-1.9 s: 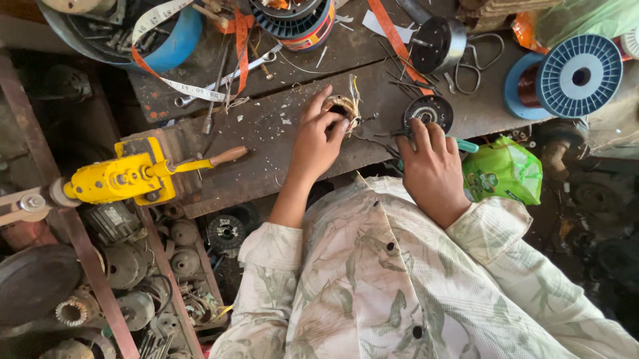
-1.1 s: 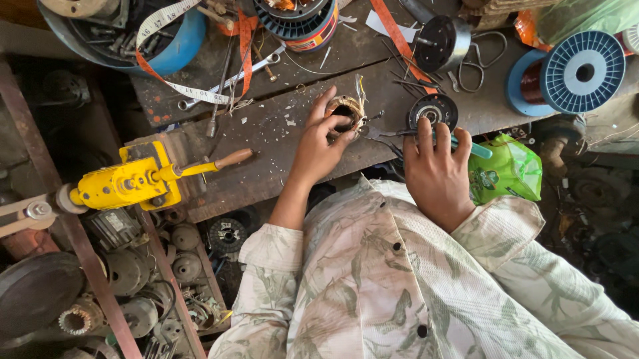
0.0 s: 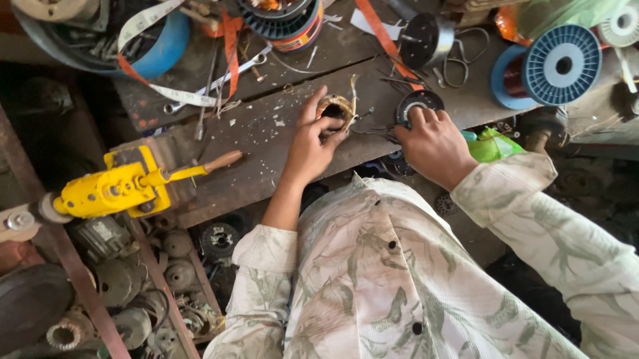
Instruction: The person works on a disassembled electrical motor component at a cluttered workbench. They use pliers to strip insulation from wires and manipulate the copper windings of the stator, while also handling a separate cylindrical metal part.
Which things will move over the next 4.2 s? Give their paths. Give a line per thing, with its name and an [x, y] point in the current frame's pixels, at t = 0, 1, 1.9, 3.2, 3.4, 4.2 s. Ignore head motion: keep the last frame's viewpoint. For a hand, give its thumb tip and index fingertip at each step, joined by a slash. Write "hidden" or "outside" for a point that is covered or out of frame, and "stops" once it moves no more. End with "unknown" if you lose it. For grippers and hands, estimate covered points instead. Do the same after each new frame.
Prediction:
pliers with teal handles: [389, 135] [374, 146] [390, 139] [387, 134] [387, 136] [380, 134]
right hand: [408, 144]/[404, 137] [387, 165]/[387, 158] [403, 152]/[405, 139] [404, 144]/[404, 140] [402, 148]/[402, 141] [397, 149]/[395, 142]

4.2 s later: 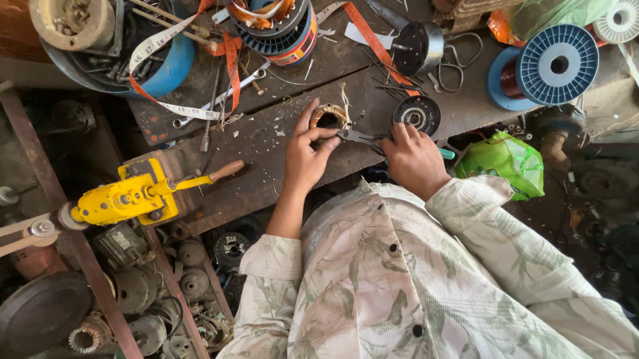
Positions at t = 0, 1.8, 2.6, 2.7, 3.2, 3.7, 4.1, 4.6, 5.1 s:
pliers with teal handles: [375, 143] [368, 129] stops
left hand: [338, 141]/[335, 135] [334, 135]/[328, 129] [331, 153]/[334, 136] [326, 157]/[324, 132] [340, 163]/[348, 157] [340, 157]/[342, 158] [344, 163]/[348, 161] [323, 158]/[335, 156] [341, 175]/[334, 166]
right hand: [392, 156]/[389, 149] [586, 221]/[598, 214] [370, 166]/[370, 163] [368, 176]/[368, 174] [365, 179]/[359, 181] [362, 182]/[363, 180] [363, 181]/[365, 177] [364, 177]/[365, 175] [364, 171]/[365, 167]

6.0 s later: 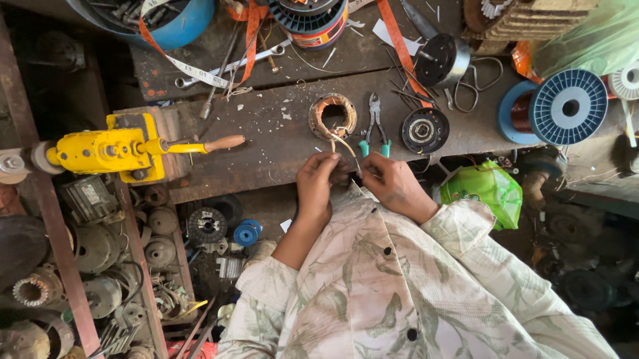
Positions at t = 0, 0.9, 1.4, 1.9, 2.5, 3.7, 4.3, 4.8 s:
left hand: [334, 157]/[336, 156] [329, 161]/[335, 161] [333, 155]/[337, 158] [329, 160]/[337, 163] [333, 166]/[335, 171] [336, 158]/[338, 153] stops
right hand: [363, 175]/[364, 170] [349, 162]/[351, 155] [348, 166]/[345, 157] [349, 162]/[350, 155] [346, 167]/[356, 168] [355, 164]/[353, 157] [351, 167]/[352, 156] [350, 170]/[354, 160]

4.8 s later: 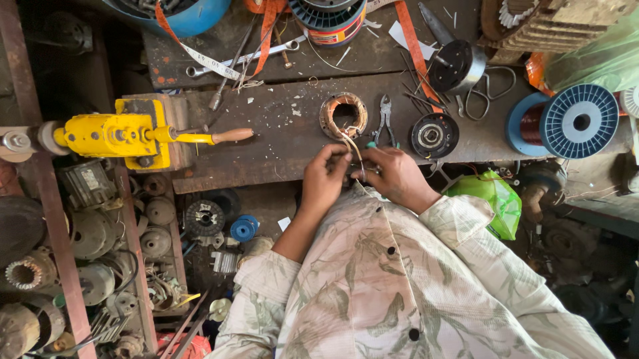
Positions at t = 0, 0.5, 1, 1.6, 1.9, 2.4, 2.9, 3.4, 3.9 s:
left hand: [349, 157]/[348, 153] [348, 158]/[347, 155] [347, 171]/[349, 170] [349, 173]/[346, 185] [351, 176]/[348, 179] [346, 173]/[345, 189] [334, 141]/[339, 115] [341, 137]/[340, 122] [341, 133]/[341, 126]
right hand: [358, 170]/[363, 159] [361, 172]/[365, 164] [362, 175]/[369, 167] [361, 183]/[370, 175] [359, 184]/[369, 178] [359, 192]/[364, 187] [350, 148]/[356, 153] [358, 157]/[366, 157] [375, 174]/[383, 175]

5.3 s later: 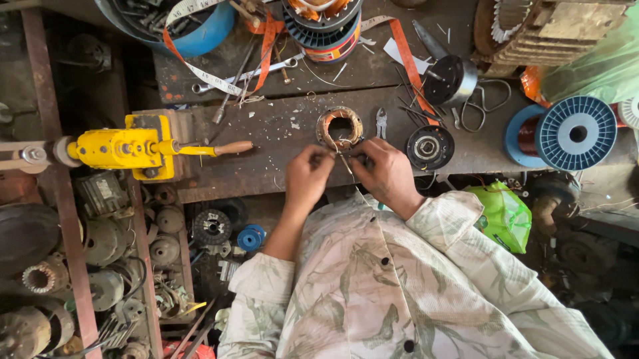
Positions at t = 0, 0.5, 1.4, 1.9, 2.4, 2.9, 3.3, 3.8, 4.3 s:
left hand: [330, 158]/[327, 157] [339, 156]/[335, 151] [324, 156]/[333, 165] [337, 156]/[334, 169] [322, 153]/[321, 156] [326, 150]/[329, 114] [333, 154]/[328, 115] [335, 157]/[327, 117] [340, 151]/[339, 119]
right hand: [355, 160]/[355, 153] [356, 160]/[354, 152] [351, 166]/[350, 160] [346, 181]/[348, 163] [366, 189]/[367, 184] [343, 159]/[336, 143] [338, 154]/[342, 149] [379, 181]/[382, 176] [359, 148]/[364, 139]

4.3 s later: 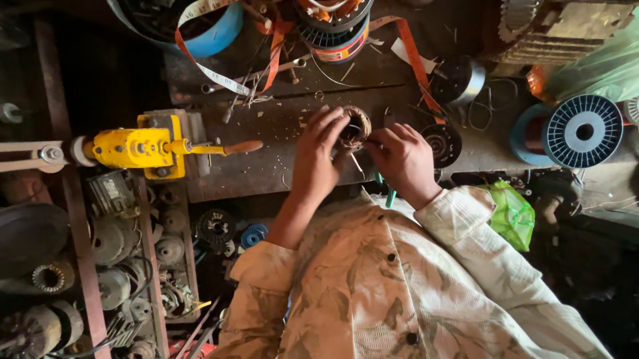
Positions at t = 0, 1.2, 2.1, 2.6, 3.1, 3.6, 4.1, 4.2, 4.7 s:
left hand: [347, 148]/[346, 115] [364, 138]/[370, 138] [370, 136]/[370, 138] [370, 136]/[369, 138] [368, 135]/[368, 137] [360, 134]/[366, 104] [358, 132]/[358, 131] [362, 133]/[360, 132] [358, 134]/[354, 130]
right hand: [365, 144]/[371, 136] [399, 137]/[399, 143] [403, 147]/[401, 153] [406, 150]/[404, 157] [407, 154]/[406, 160] [416, 150]/[417, 148] [397, 147]/[402, 142] [394, 145]/[399, 138] [370, 143]/[375, 127]

